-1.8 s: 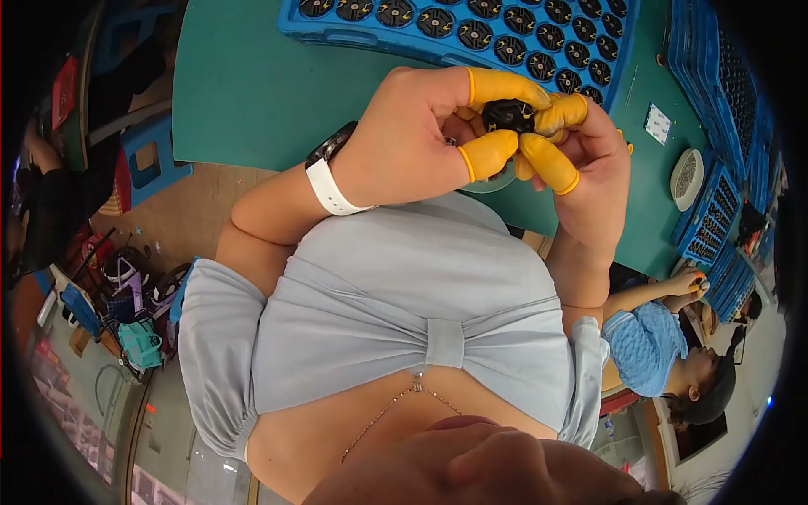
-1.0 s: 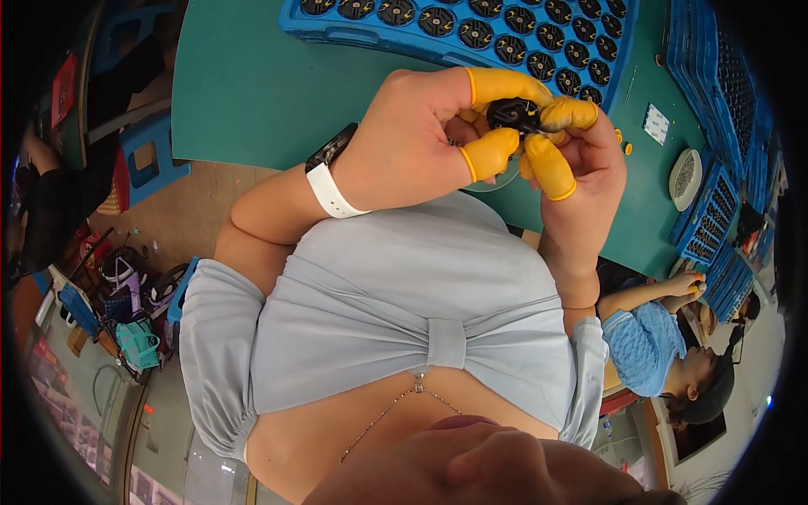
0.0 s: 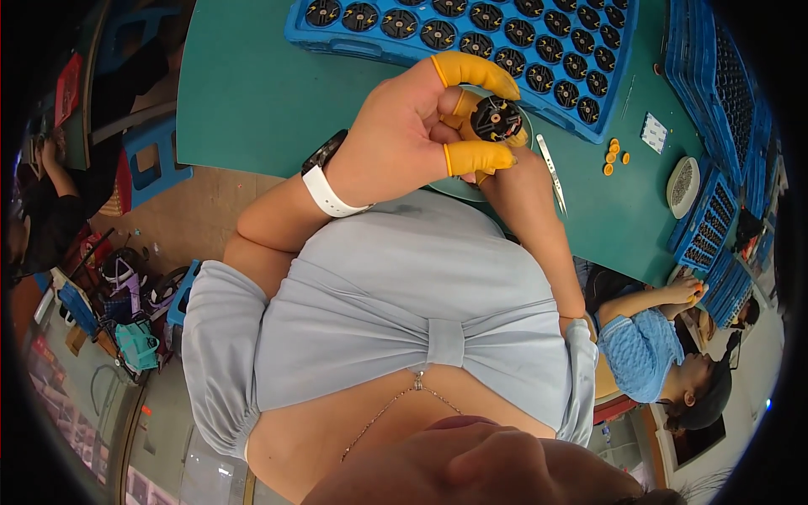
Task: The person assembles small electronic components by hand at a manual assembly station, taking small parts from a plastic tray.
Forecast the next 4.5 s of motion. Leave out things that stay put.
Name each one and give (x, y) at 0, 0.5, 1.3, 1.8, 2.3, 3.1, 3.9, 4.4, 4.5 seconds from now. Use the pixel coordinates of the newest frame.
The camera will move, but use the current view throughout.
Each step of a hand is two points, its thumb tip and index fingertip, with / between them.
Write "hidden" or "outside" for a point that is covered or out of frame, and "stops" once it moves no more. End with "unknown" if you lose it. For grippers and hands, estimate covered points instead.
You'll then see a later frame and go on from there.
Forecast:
round black plastic motor end cap: (496, 119) (448, 105) (451, 135) (503, 128) (509, 141) (511, 129) (510, 129) (505, 136) (503, 138)
small carbon brush with copper spring: hidden (484, 155) (503, 140) (544, 150) (520, 164) (506, 154) (517, 151) stops
left hand: (491, 163)/(499, 88) (471, 128)/(463, 76) (486, 152)/(489, 144) (488, 147)/(518, 96) (495, 176)/(512, 109) (490, 157)/(516, 101) (497, 154)/(531, 97) (499, 157)/(529, 114) (499, 158)/(529, 117)
right hand: (483, 167)/(482, 153) (493, 167)/(499, 153) (511, 149)/(510, 127) (556, 159)/(568, 128) (516, 175)/(535, 145) (519, 176)/(525, 146) (529, 162)/(545, 142) (529, 162)/(541, 146) (531, 167)/(542, 148)

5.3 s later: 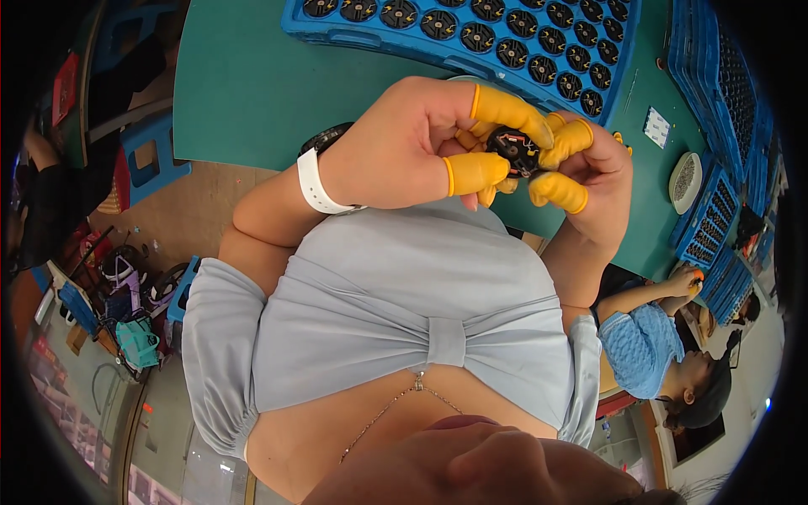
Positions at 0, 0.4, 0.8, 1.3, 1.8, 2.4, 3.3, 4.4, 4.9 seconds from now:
round black plastic motor end cap: (514, 151) (512, 142) (509, 137) (510, 124) (516, 123) (517, 114) hidden hidden hidden
left hand: (498, 168)/(536, 136) (501, 164)/(538, 125) (497, 161)/(533, 116) (499, 154)/(532, 110) (506, 147)/(534, 109) (508, 142)/(528, 90) outside outside outside
right hand: (535, 187)/(545, 151) (538, 169)/(545, 141) (529, 168)/(541, 134) (524, 152)/(543, 125) (532, 151)/(551, 128) (554, 155)/(561, 125) (479, 155)/(483, 144) (477, 157)/(486, 147) (496, 147)/(493, 127)

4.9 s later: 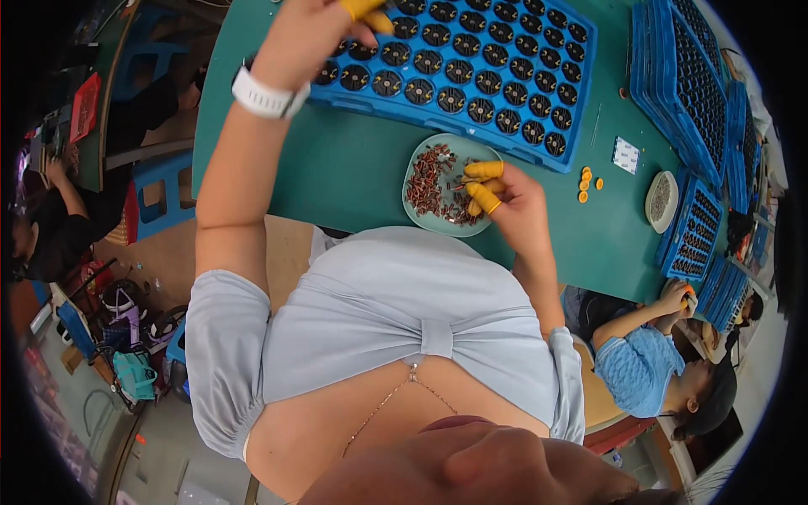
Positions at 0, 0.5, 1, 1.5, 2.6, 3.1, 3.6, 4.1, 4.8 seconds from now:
round black plastic motor end cap: hidden (435, 166) (435, 169) (433, 165) (460, 160) (471, 177) (470, 184) (474, 175) (476, 181)
small carbon brush with copper spring: (465, 182) (471, 176) (478, 169) (477, 168) (505, 161) (491, 190) (479, 202) stops
left hand: outside (458, 181)/(458, 177) (462, 182)/(458, 170) (462, 177)/(461, 169) (462, 178)/(482, 138) (463, 207)/(485, 144) (460, 219)/(477, 156) (460, 208)/(478, 147) (459, 215)/(481, 155)
right hand: (474, 190)/(471, 173) (481, 174)/(474, 158) (482, 175)/(480, 158) (486, 175)/(488, 163) (517, 165)/(521, 149) (492, 199)/(499, 184) (475, 208)/(490, 187) (483, 212)/(492, 192) (486, 212)/(493, 189)

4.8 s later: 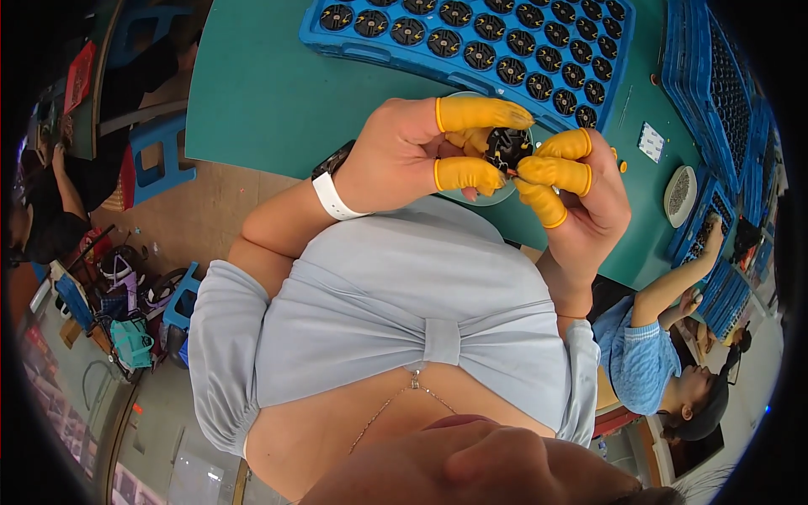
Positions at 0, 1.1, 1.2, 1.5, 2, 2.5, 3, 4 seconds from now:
round black plastic motor end cap: (509, 148) (501, 136) (501, 135) (499, 134) (502, 136) (509, 146) stops
small carbon brush with copper spring: (510, 173) (505, 159) (505, 156) (503, 155) (509, 156) (519, 169) stops
left hand: (487, 184)/(516, 120) (491, 168)/(513, 114) (491, 166)/(510, 108) (488, 161)/(505, 104) (495, 164)/(508, 101) (489, 169)/(517, 118) (493, 169)/(530, 114) (497, 166)/(538, 118)

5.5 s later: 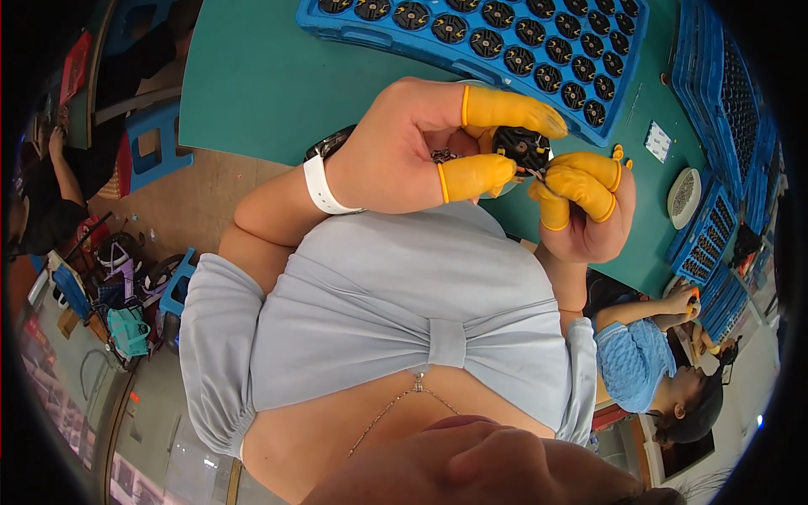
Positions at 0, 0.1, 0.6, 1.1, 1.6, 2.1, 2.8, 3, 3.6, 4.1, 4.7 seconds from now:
round black plastic motor end cap: (521, 148) (522, 150) (520, 154) (522, 157) (518, 147) (517, 136) (521, 131) (521, 132) (513, 127) (517, 120) (512, 112)
left hand: (501, 172)/(547, 125) (501, 171)/(547, 124) (499, 174)/(547, 132) (497, 175)/(548, 136) (502, 169)/(542, 124) (506, 161)/(541, 118) (509, 158)/(545, 112) (508, 156)/(543, 110) (508, 158)/(534, 106) (508, 149)/(534, 98) (505, 141)/(527, 89)
right hand: (535, 173)/(553, 170) (530, 176)/(549, 169) (533, 180)/(552, 177) (539, 184)/(554, 177) (538, 181)/(552, 154) (540, 160)/(551, 137) (535, 155)/(550, 129) (537, 156)/(553, 129) (529, 155)/(547, 131) (535, 144)/(553, 114) (539, 144)/(551, 108)

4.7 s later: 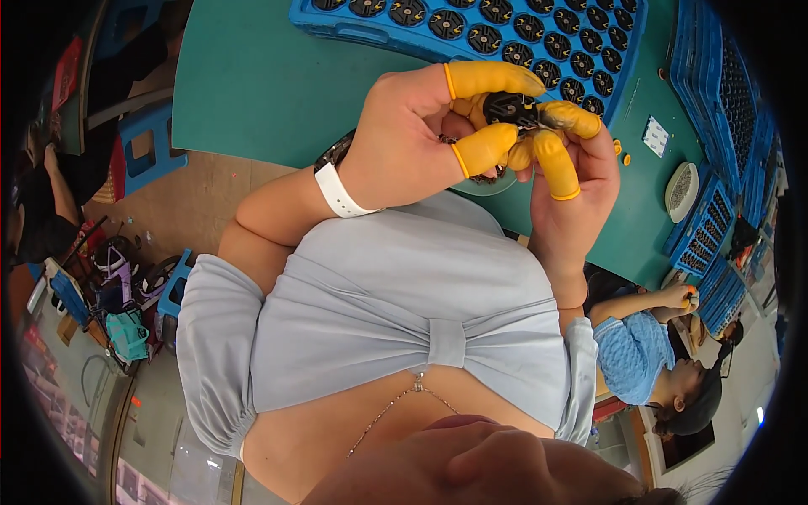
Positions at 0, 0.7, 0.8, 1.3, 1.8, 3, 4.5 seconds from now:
round black plastic motor end cap: (511, 111) (521, 109) (520, 108) (516, 92) (520, 94) (458, 75) (512, 131)
left hand: (505, 141)/(527, 88) (506, 130)/(531, 84) (510, 129)/(533, 82) (514, 120)/(535, 72) (514, 129)/(536, 71) (459, 89)/(482, 64) (486, 152)/(518, 106)
right hand: (539, 143)/(551, 106) (536, 134)/(553, 108) (535, 132)/(553, 107) (535, 122)/(547, 105) (537, 130)/(548, 117) (481, 154)/(485, 142) (512, 173)/(529, 142)

